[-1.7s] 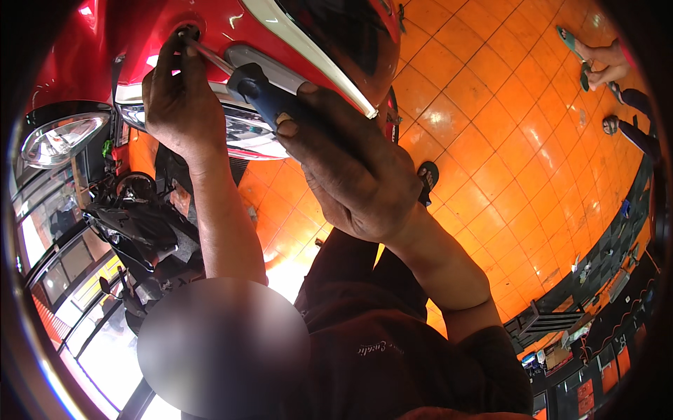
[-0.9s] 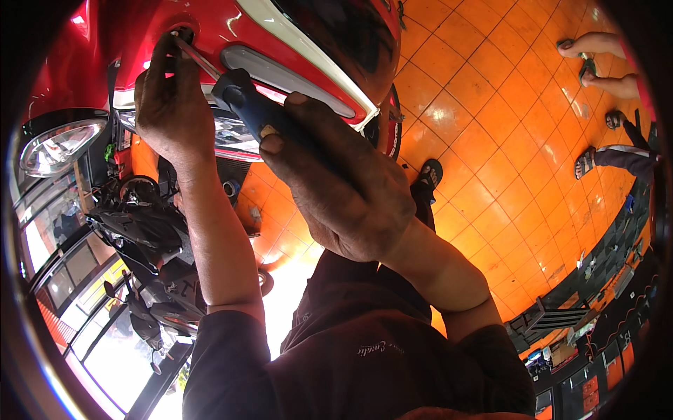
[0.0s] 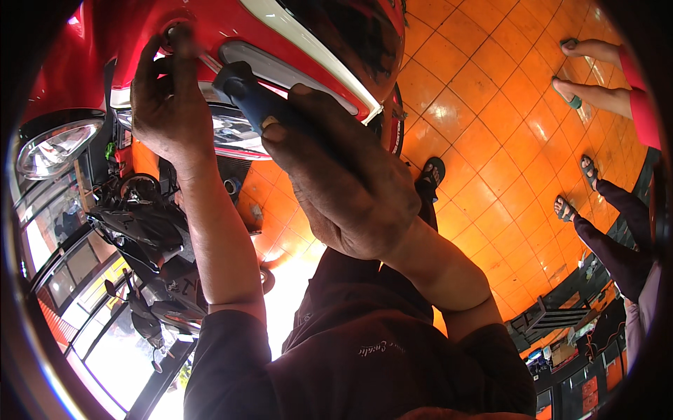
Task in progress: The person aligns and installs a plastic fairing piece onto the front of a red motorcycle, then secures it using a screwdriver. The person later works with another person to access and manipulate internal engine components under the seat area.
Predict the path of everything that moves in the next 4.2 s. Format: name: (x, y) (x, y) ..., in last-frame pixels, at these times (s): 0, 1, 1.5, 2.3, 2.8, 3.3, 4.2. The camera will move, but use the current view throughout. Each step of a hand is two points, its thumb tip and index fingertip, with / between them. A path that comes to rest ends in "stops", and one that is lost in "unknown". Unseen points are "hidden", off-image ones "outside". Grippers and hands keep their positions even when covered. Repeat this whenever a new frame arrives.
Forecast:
blue-handled screwdriver: (247, 94) (270, 78) (273, 88) (266, 81) (271, 78) (273, 77) (486, 149)
left hand: (192, 46)/(164, 42) (199, 44)/(225, 29) (206, 49)/(226, 35) (195, 41)/(218, 32) (190, 34)/(213, 23) (195, 35)/(235, 29) outside
right hand: (293, 161)/(276, 136) (344, 172)/(362, 118) (332, 172)/(351, 118) (301, 146)/(338, 79) (279, 118)/(303, 47) (271, 118)/(284, 64) (481, 154)/(479, 173)

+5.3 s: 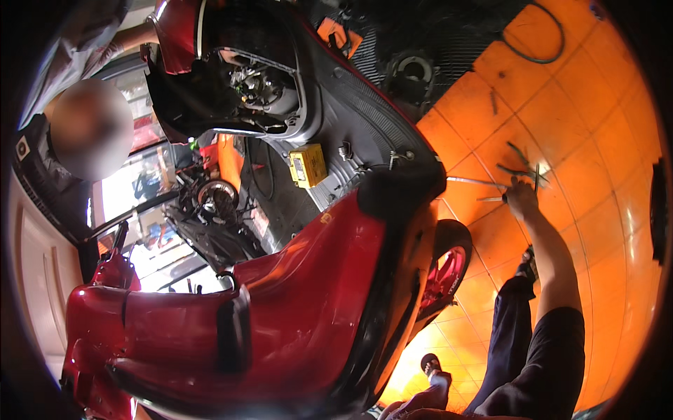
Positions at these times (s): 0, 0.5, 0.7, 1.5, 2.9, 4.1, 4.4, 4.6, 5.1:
blue-handled screwdriver: (505, 197) (511, 363) outside (251, 316) (317, 160) (321, 156) (319, 158) (318, 160) (317, 165)
T-handle socket wrench: (478, 182) (375, 263) (331, 291) (219, 351) (317, 84) (329, 69) (325, 71) (320, 67) (313, 63)
yellow motorcycle battery: (308, 165) (308, 165) (308, 165) (308, 165) (308, 165) (308, 165) (308, 165) (308, 165) (324, 177)
left hand: (143, 378)/(131, 358) (286, 409)/(255, 396) outside (241, 320)/(245, 318) (305, 172)/(304, 147) (302, 162)/(309, 141) (298, 160)/(303, 140) (293, 179)/(289, 155) (321, 171)/(334, 176)
right hand: (509, 199)/(513, 194) (493, 380)/(504, 378) outside (240, 344)/(257, 335) (293, 129)/(297, 120) (328, 101)/(324, 104) (320, 102)/(327, 111) (300, 106)/(316, 109) (300, 115)/(299, 102)

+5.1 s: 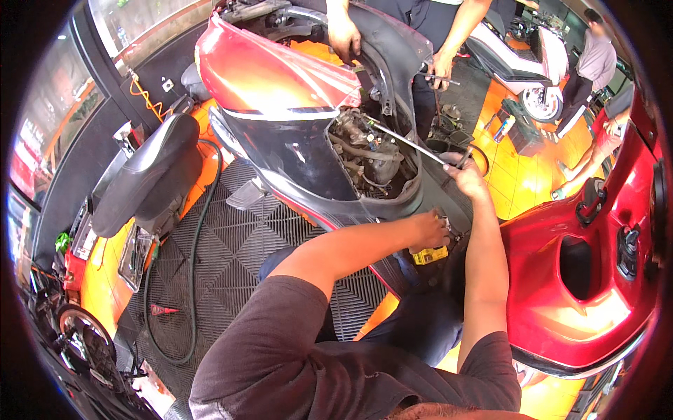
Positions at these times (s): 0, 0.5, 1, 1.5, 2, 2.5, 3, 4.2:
T-handle socket wrench: (412, 144) (415, 155) (410, 155) (406, 150) (408, 152) (400, 152) (403, 155) (400, 147)
yellow motorcycle battery: (429, 249) (351, 278) (224, 312) (241, 330) stops
left hand: (413, 250)/(443, 243) (339, 298)/(346, 252) (233, 316)/(212, 306) (242, 313)/(220, 306) (242, 227)/(233, 214) (329, 65)/(314, 40) (330, 67)/(319, 50) (330, 68)/(318, 49)
right hand: (444, 167)/(440, 158) (440, 176)/(437, 158) (430, 171)/(429, 173) (430, 170)/(433, 169) (431, 169)/(431, 167) (415, 168)/(419, 170) (411, 167)/(414, 170) (409, 156)/(410, 153)

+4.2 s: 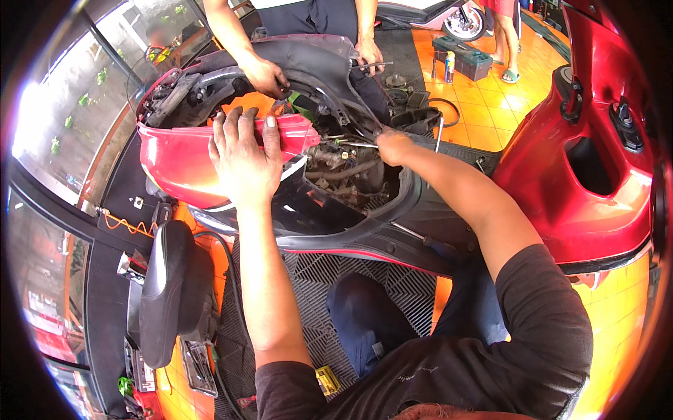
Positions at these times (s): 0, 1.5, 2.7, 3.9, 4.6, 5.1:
T-handle socket wrench: (373, 146) (372, 151) (373, 151) (414, 204) (442, 226) (427, 228)
left hand: (271, 121)/(249, 110) (268, 120)/(250, 109) (265, 121)/(249, 109) (388, 140)/(382, 129) (444, 220)/(438, 210) (409, 262)/(410, 243)
right hand: (385, 149)/(385, 146) (377, 155)/(378, 154) (371, 157)/(370, 152) (407, 230)/(409, 215) (430, 250)/(435, 230) (413, 252)/(415, 229)

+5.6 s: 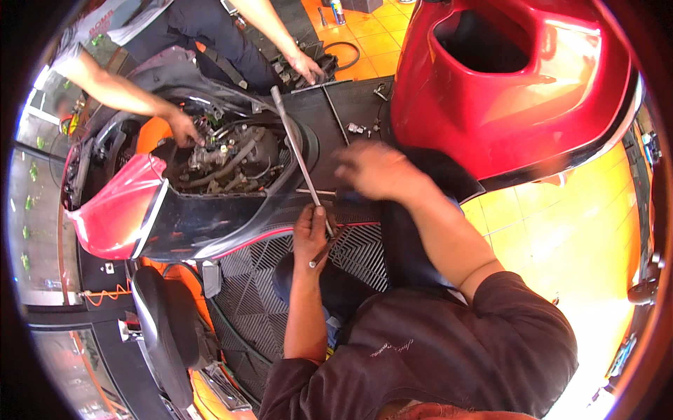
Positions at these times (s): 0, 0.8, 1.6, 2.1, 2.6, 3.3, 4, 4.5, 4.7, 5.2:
blue-handled screwdriver: (339, 194) (339, 194) (354, 185) (335, 213) (328, 192) stops
T-handle socket wrench: (302, 168) (337, 195) (335, 167) (332, 166) (324, 178) stops
left hand: (322, 209)/(329, 205) (347, 213)/(341, 217) (337, 201)/(327, 196) (337, 206)/(359, 194) (201, 237)/(217, 231) (86, 157)/(88, 157) (90, 157)/(92, 158) stops
right hand: (343, 173)/(340, 158) (410, 189)/(406, 184) (403, 190)/(401, 187) (354, 224)/(353, 207) (322, 202)/(317, 180) (218, 138)/(221, 131) (223, 127)/(216, 127) (231, 135)/(222, 131) (226, 134)/(212, 128) (212, 126)/(212, 112)

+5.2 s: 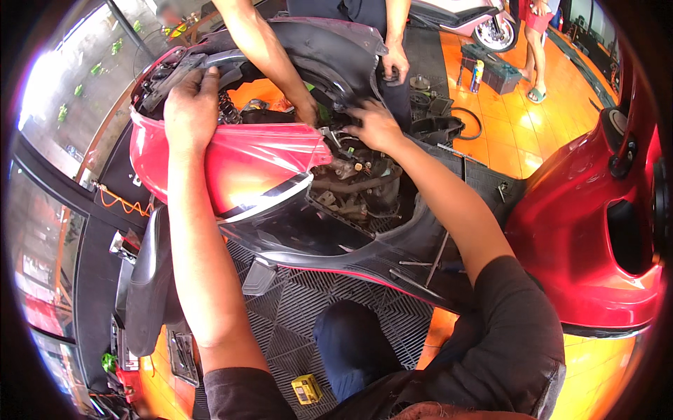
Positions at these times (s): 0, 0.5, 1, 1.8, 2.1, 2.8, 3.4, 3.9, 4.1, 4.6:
left hand: (215, 69)/(212, 76) (221, 66)/(216, 72) (230, 67)/(221, 80) (220, 67)/(214, 73) (230, 67)/(223, 76) (223, 69)/(219, 82) (215, 66)/(211, 73) (157, 68)/(173, 79) (378, 189)/(375, 194) (312, 133)/(318, 143)
right hand: (347, 130)/(352, 114) (345, 158)/(355, 154) (341, 160)/(351, 147) (343, 160)/(346, 157) (342, 160)/(349, 156) (339, 145)/(343, 146) (339, 153)/(351, 150) (445, 242)/(452, 232) (449, 240)/(456, 228) (444, 246)/(452, 232)

